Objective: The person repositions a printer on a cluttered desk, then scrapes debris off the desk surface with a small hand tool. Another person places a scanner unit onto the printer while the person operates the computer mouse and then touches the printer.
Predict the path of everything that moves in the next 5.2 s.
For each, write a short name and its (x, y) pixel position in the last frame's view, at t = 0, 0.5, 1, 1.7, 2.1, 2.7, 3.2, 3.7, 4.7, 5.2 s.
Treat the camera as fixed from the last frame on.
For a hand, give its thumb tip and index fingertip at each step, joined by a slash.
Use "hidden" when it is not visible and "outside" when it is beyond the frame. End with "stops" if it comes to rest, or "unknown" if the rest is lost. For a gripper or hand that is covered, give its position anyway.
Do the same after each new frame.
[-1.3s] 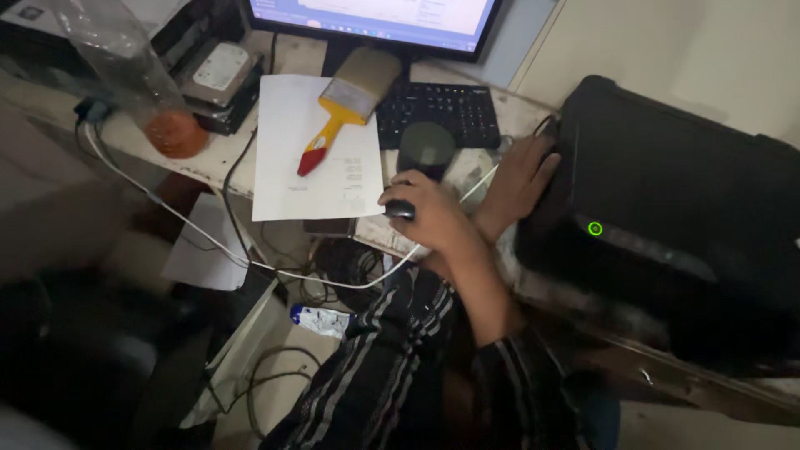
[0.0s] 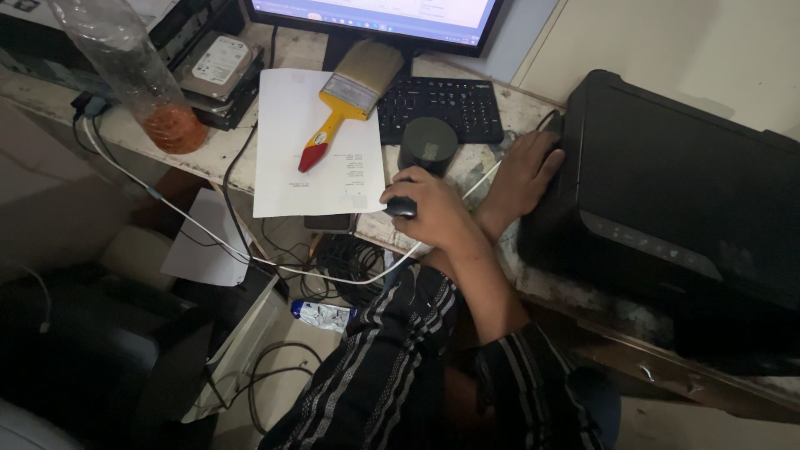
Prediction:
right hand: (397, 226)/(385, 200) (399, 225)/(386, 201) (400, 226)/(387, 200) (399, 225)/(386, 201) (398, 225)/(385, 201) (398, 226)/(385, 200) (399, 226)/(386, 201) (399, 227)/(386, 201) (385, 224)/(386, 188) (444, 221)/(455, 208)

